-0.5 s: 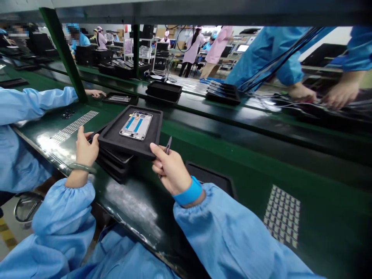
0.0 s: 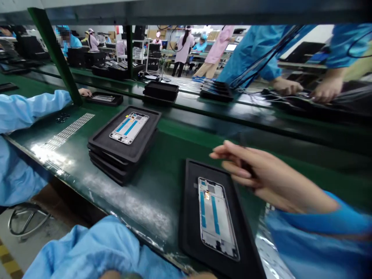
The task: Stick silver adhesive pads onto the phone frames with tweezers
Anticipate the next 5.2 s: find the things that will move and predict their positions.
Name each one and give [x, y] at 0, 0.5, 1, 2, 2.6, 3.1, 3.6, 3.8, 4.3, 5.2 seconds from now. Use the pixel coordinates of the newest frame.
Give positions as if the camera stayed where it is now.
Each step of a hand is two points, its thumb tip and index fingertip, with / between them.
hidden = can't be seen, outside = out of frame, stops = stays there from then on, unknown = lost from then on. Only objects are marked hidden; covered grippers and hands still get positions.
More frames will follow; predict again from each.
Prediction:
black tweezers: [247, 164] [348, 227] [256, 181] [250, 183] [242, 187] [241, 186] [241, 181] [244, 183] [240, 185] [238, 184]
right hand: [222, 142]/[216, 154] [332, 197]/[313, 203] [235, 176]/[237, 177] [227, 179]/[231, 178] [221, 183]/[223, 180] [221, 182]/[223, 181] [221, 177]/[224, 180] [224, 178]/[226, 180] [220, 181]/[222, 180] [221, 180]/[223, 179]

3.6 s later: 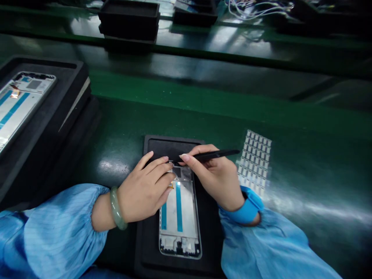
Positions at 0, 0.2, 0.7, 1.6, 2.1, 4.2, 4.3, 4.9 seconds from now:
black foam tray with phone frame: [20, 110] [20, 110] [20, 110] [20, 110] [20, 110] [8, 118] outside [158, 179]
black tweezers: [207, 156] [211, 158] [205, 162] [202, 162] [209, 157] [291, 161] [301, 192] [313, 186]
left hand: [172, 188]/[176, 178] [172, 188]/[176, 178] [172, 188]/[177, 179] [172, 188]/[177, 178] [172, 187]/[177, 179] [11, 197]/outside [12, 201]/outside outside
right hand: [182, 155]/[187, 157] [186, 155]/[189, 156] [181, 160]/[184, 157] [181, 159]/[184, 157] [184, 155]/[188, 157] [259, 158]/[252, 159] [266, 186]/[265, 184] [284, 176]/[271, 173]

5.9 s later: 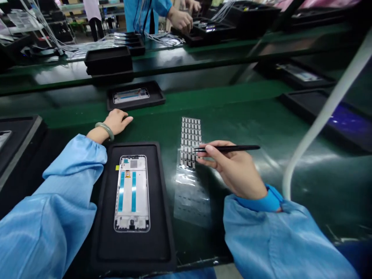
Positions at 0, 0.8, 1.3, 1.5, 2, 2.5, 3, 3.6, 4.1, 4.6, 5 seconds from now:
black tweezers: [227, 149] [219, 156] [222, 153] [207, 146] [166, 137] [147, 147] [144, 151] [144, 152] [148, 144] [143, 149] [143, 150]
small silver adhesive pad: hidden [195, 165] [198, 159] [181, 154] [141, 150] [127, 161] [125, 163] [126, 163] hidden hidden hidden
left hand: [132, 119]/[131, 118] [190, 175]/[196, 160] [191, 176]/[195, 152] [181, 160]/[177, 160] [131, 163]/[131, 156] [126, 184]/[125, 171] [126, 184]/[125, 172] [125, 184]/[126, 170] [126, 178]/[130, 168] stops
right hand: [207, 145]/[208, 145] [199, 153]/[206, 153] [207, 148]/[212, 145] [192, 142]/[196, 138] [148, 138]/[156, 138] [130, 150]/[139, 151] [127, 154]/[137, 156] [128, 154]/[136, 157] [130, 150]/[137, 148] [128, 154]/[133, 152] [128, 155]/[132, 153]

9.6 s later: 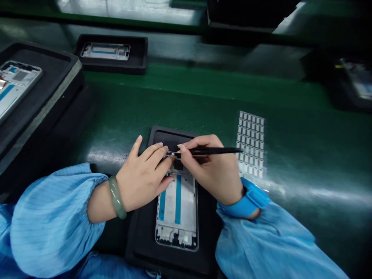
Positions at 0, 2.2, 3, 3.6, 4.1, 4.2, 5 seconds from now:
black foam tray with phone frame: [16, 91] hidden [146, 143] [182, 188] [181, 199] stops
black tweezers: [206, 151] [275, 114] [335, 211] [308, 167] [291, 162] [293, 162] [251, 151]
small silver adhesive pad: hidden hidden hidden hidden [247, 163] [247, 163] [201, 149]
right hand: [183, 148]/[186, 148] [254, 113]/[258, 107] [303, 187]/[289, 174] [287, 153]/[286, 155] [266, 152]/[271, 150] [270, 152]/[275, 150] [230, 140]/[227, 134]

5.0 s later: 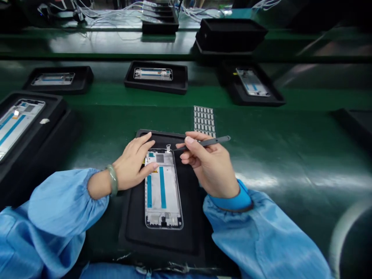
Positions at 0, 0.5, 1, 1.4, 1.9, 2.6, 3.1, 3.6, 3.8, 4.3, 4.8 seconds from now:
black tweezers: [202, 143] [180, 153] [177, 146] [176, 149] [176, 149] [186, 144] [178, 144] [177, 146] [176, 147] [175, 149] [179, 151]
small silver adhesive pad: [169, 148] [149, 160] [150, 157] [150, 159] [149, 158] hidden hidden hidden hidden hidden hidden
left hand: [156, 164]/[156, 144] [148, 164]/[149, 166] [146, 176]/[145, 168] [147, 179]/[147, 168] [147, 179]/[147, 168] [147, 175]/[152, 165] [148, 177]/[152, 166] [148, 178]/[153, 165] [148, 178]/[153, 165] [148, 178]/[153, 163] [148, 177]/[153, 162]
right hand: [185, 137]/[187, 134] [163, 150]/[166, 145] [159, 145]/[163, 143] [157, 150]/[161, 147] [156, 151]/[160, 148] [162, 144]/[165, 142] [157, 148]/[160, 144] [157, 148]/[160, 148] [156, 150]/[159, 149] stops

